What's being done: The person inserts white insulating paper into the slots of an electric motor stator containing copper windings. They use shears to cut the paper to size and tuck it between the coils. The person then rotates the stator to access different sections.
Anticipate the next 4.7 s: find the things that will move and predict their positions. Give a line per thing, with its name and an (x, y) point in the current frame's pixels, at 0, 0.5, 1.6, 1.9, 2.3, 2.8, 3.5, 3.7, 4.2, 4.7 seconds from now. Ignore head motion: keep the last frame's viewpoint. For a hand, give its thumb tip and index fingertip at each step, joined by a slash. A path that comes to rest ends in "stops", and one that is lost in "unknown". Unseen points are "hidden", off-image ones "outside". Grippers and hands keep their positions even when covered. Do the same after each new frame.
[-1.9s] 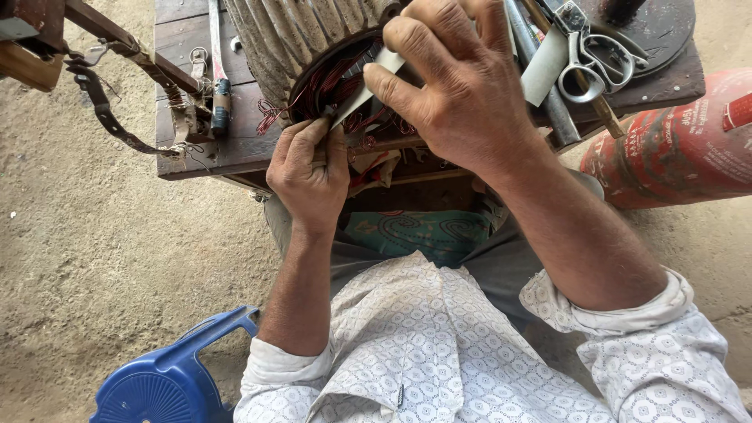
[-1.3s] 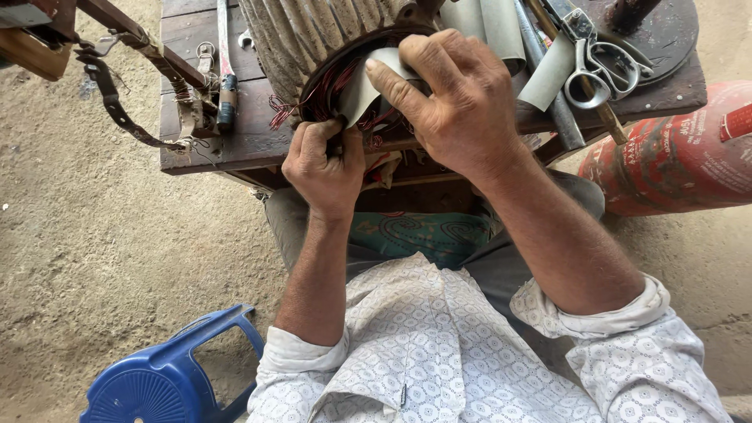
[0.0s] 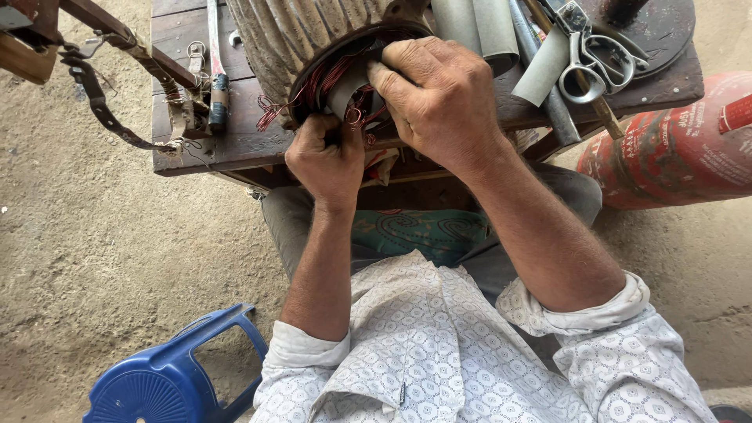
white insulating paper strip: (347, 89) (345, 91) (381, 56) (387, 57) stops
left hand: (349, 110)/(341, 128) (344, 123)/(322, 118) (338, 103)/(334, 94) (363, 66)/(359, 56) (356, 70)/(367, 59) (350, 74)/(365, 63) (348, 76)/(364, 68) (346, 74)/(362, 72) (330, 78)/(355, 82) (330, 81)/(354, 81)
right hand: (382, 78)/(376, 71) (370, 81)/(361, 69) (416, 65)/(421, 41) (414, 78)/(414, 66) (397, 85)/(403, 78) (415, 70)/(419, 66) (412, 67)/(412, 69) (411, 69)/(411, 70) (403, 61)/(403, 57) (392, 44)/(395, 38)

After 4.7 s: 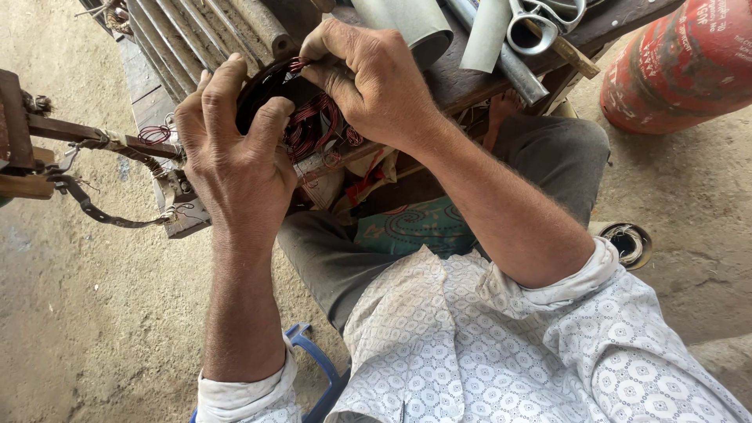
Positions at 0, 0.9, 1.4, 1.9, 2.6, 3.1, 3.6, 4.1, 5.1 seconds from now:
left hand: (269, 120)/(289, 114) (240, 112)/(254, 102) (247, 113)/(252, 98) (239, 115)/(245, 93) (263, 124)/(241, 86) (259, 118)/(225, 68) (254, 112)/(219, 63) (258, 115)/(223, 65) (256, 149)/(233, 132)
right hand: (307, 69)/(306, 63) (304, 82)/(304, 73) (308, 86)/(302, 59) (318, 75)/(309, 69) (307, 96)/(302, 86) (319, 84)/(312, 77) (319, 83)/(316, 74) (327, 76)/(320, 72) (318, 82)/(312, 71)

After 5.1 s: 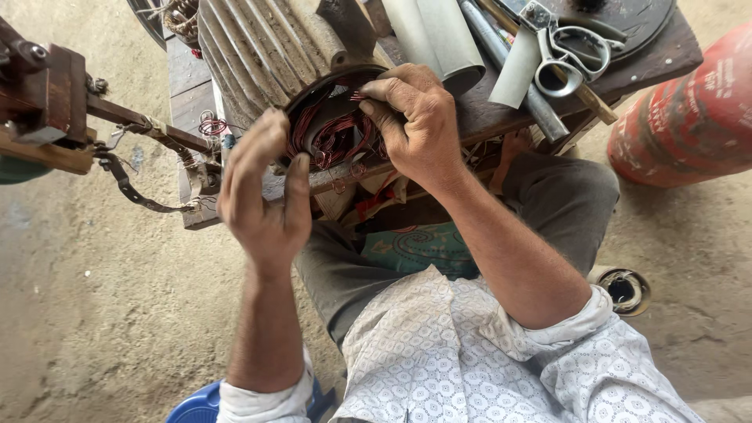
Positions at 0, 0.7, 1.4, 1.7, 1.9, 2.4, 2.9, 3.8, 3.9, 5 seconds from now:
white insulating paper strip: (330, 109) (342, 111) (355, 107) (357, 105) (358, 104) (356, 103) (362, 105) (360, 110) (360, 109) (353, 107)
left hand: (300, 155)/(285, 137) (381, 145)/(367, 119) (375, 93)/(376, 99) (385, 90)/(384, 90) (386, 90)/(384, 88) (381, 94)/(377, 85) (376, 99)/(378, 93) (355, 119)/(362, 123) (357, 113)/(366, 118) (369, 133)/(365, 134)
right hand: (363, 102)/(360, 92) (370, 98)/(371, 87) (383, 86)/(371, 78) (378, 86)/(366, 77) (376, 81)/(363, 77) (399, 87)/(362, 76) (404, 103)/(368, 73) (401, 102)/(368, 76) (399, 104)/(367, 77) (405, 101)/(401, 77)

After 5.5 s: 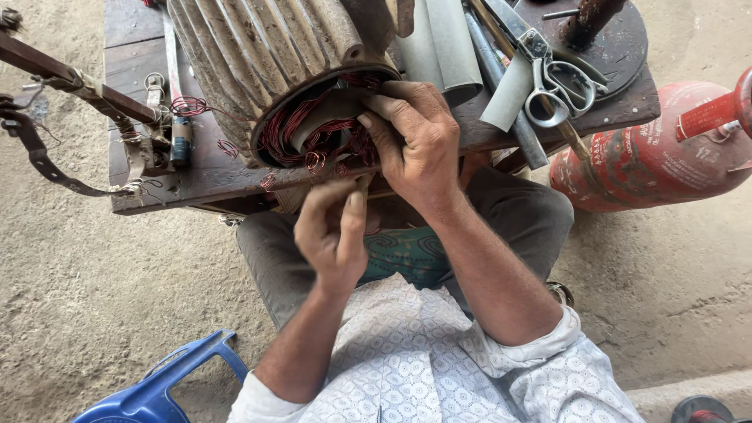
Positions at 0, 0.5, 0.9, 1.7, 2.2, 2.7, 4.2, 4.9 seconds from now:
left hand: (361, 196)/(351, 179) (263, 183)/(237, 173) (336, 194)/(339, 163) (309, 157)/(331, 131) (343, 154)/(341, 144) (325, 158)/(334, 138) (282, 197)/(264, 179) (232, 14)/outside
right hand: (364, 114)/(367, 97) (362, 112)/(364, 101) (379, 102)/(379, 96) (370, 182)/(371, 167) (363, 169)/(390, 138) (377, 154)/(378, 141) (426, 135)/(435, 129) (319, 152)/(310, 143)

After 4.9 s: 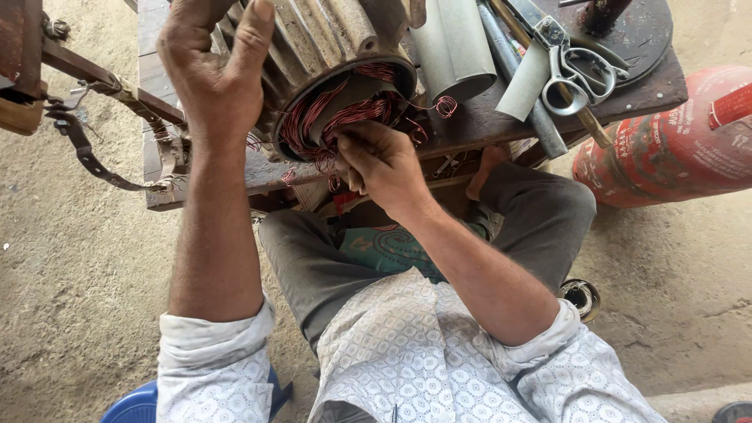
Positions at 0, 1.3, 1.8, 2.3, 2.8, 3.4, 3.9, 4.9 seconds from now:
ribbed motor stator with copper windings: (323, 56) (278, 65) (296, 73) (308, 94) (317, 103) (325, 82) (318, 79) (313, 85)
left hand: (262, 7)/outside (231, 42)/(242, 12) (234, 45)/(249, 24) (221, 43)/(243, 52) (240, 53)/(247, 35) (260, 77)/(225, 15) (261, 112)/(176, 18) (255, 106)/(177, 31)
right hand: (341, 140)/(332, 133) (353, 132)/(349, 131) (348, 141)/(337, 132) (334, 166)/(372, 119) (384, 144)/(402, 125) (376, 113)/(384, 102) (396, 105)/(401, 103) (391, 111)/(395, 108)

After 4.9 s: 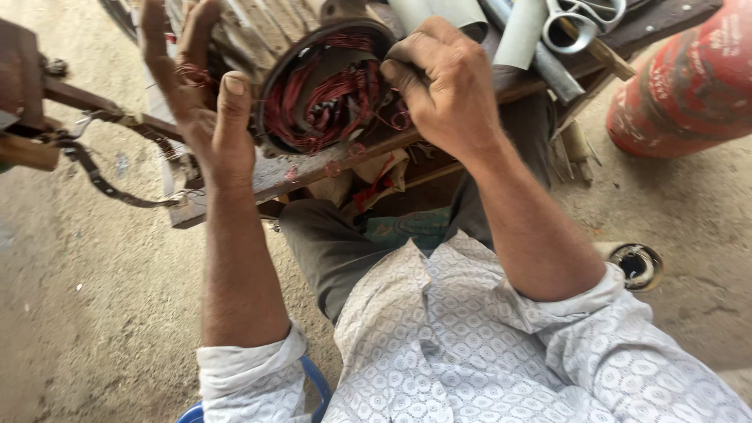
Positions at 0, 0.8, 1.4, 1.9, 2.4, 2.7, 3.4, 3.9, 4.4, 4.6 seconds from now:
ribbed motor stator with copper windings: (294, 47) (293, 46) (307, 66) (319, 71) (330, 74) (341, 62) (341, 65) (328, 50) (314, 33) (307, 25)
left hand: (240, 83)/(153, 20) (200, 90)/(187, 23) (260, 78)/(178, 25) unknown
right hand: (385, 66)/(389, 62) (425, 68)/(446, 56) (399, 104)/(399, 104) (420, 99)/(423, 100) (409, 82)/(413, 89) (417, 74)/(426, 78) (418, 83)/(426, 86) (424, 91)/(436, 73) (450, 60)/(470, 40) (436, 50)/(458, 39)

